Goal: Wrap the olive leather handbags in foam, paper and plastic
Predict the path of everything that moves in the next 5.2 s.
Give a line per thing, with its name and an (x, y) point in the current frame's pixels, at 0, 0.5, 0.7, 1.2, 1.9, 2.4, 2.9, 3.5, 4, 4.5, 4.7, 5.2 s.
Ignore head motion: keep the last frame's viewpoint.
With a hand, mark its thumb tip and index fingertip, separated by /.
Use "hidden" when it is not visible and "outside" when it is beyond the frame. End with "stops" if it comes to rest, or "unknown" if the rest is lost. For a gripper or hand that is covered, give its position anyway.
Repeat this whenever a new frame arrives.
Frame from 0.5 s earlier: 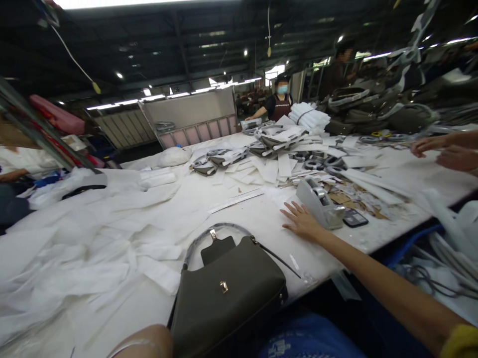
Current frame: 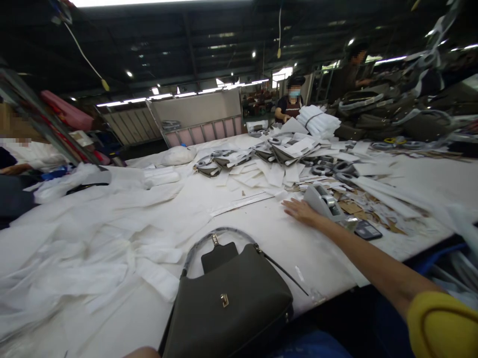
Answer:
olive leather handbag: (226, 301) (226, 301) (236, 305) (251, 257) (259, 263) (252, 265) stops
translucent white paper sheet: hidden hidden hidden hidden hidden (182, 224) (170, 225) (242, 243) (244, 240) (244, 266) (246, 270) (249, 263)
right hand: (284, 212)/(280, 206) (284, 265)/(271, 252) (285, 282)/(271, 261) (291, 286)/(272, 251) (286, 299)/(266, 273) (199, 236)/(192, 230) (186, 217)/(175, 220) (271, 251)/(262, 246) (255, 262)/(244, 254) (261, 271)/(267, 272) (259, 274)/(248, 257) (263, 272)/(250, 258)

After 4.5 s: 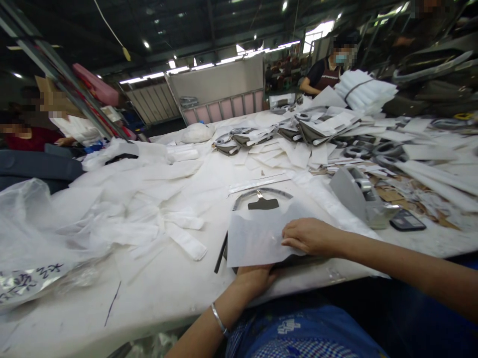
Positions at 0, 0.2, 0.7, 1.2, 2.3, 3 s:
translucent white paper sheet: (265, 237) (267, 241) (270, 236) (274, 237) (274, 239) (275, 235)
left hand: (282, 273)/(281, 248) (282, 273)/(281, 249) (281, 280)/(283, 256) (274, 248)/(273, 233) (265, 249)/(272, 236) (270, 259)/(273, 238)
right hand: (282, 243)/(287, 246) (278, 246)/(268, 230) (283, 246)/(269, 232) (283, 247)/(271, 231) (288, 248)/(275, 240) (290, 250)/(274, 235)

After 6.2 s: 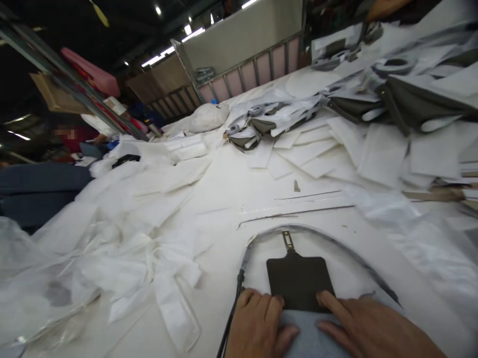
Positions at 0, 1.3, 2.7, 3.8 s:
translucent white paper sheet: (310, 333) outside stops
left hand: (304, 328)/(284, 306) outside outside outside
right hand: (329, 326)/(321, 299) (289, 269)/(285, 252) outside outside

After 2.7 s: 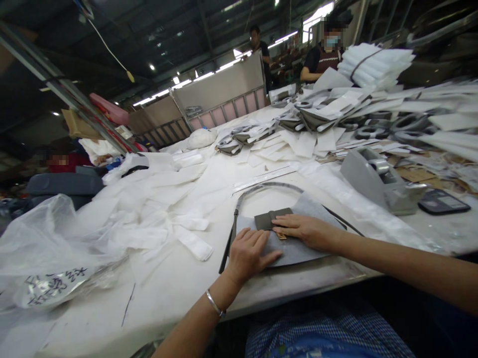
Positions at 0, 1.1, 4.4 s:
left hand: (279, 254)/(273, 234) (287, 256)/(289, 250) unknown
right hand: (290, 234)/(273, 232) (281, 235)/(282, 238) (301, 242)/(287, 228)

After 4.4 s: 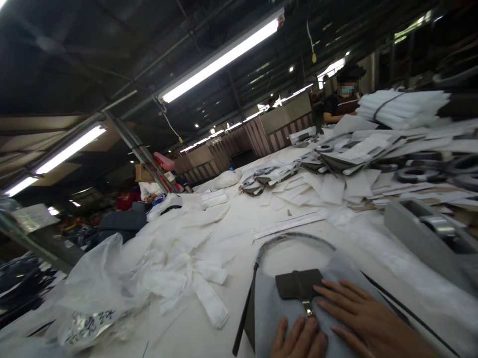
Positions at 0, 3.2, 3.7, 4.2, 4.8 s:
white rectangular foam pad: hidden outside outside (335, 322) (308, 294)
right hand: (335, 327)/(312, 301) outside unknown

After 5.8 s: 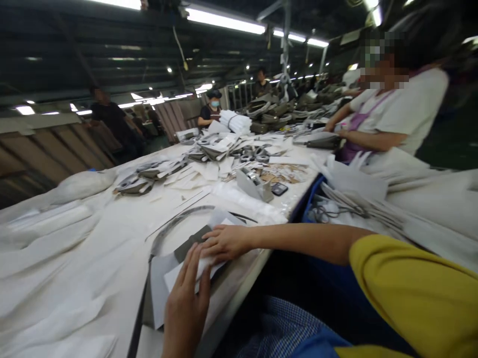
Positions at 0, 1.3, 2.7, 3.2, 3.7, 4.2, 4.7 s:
white rectangular foam pad: (196, 268) (204, 258) (198, 252) (190, 260) stops
translucent white paper sheet: (357, 187) (364, 181) (219, 265) (209, 279) (209, 281) (209, 280) (204, 286)
left hand: (208, 272)/(201, 249) (213, 274)/(210, 252) (212, 278)/(209, 248) (199, 278)/(209, 252) (222, 262)/(222, 242) (220, 263)/(222, 243) (216, 272)/(212, 250)
right hand: (215, 265)/(200, 258) (325, 178)/(329, 177) (240, 262)/(221, 265) (237, 243)/(222, 244) (242, 246)/(230, 244) (236, 232)/(234, 232) (230, 235)/(228, 236)

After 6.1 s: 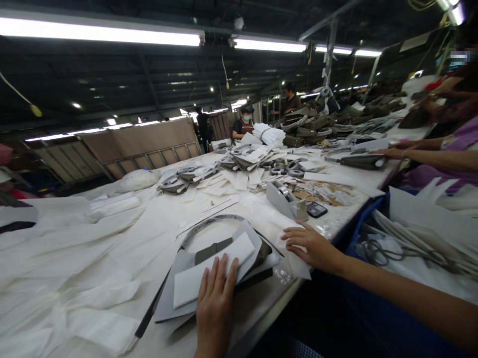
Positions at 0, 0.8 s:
bundle of long clear plastic sleeves: (275, 229) (268, 244)
translucent white paper sheet: (212, 272) (204, 262)
white rectangular foam pad: (214, 271) (206, 262)
left hand: (225, 286)/(236, 261) (223, 280)/(221, 258)
right hand: (290, 249)/(287, 253) (245, 221)/(240, 223)

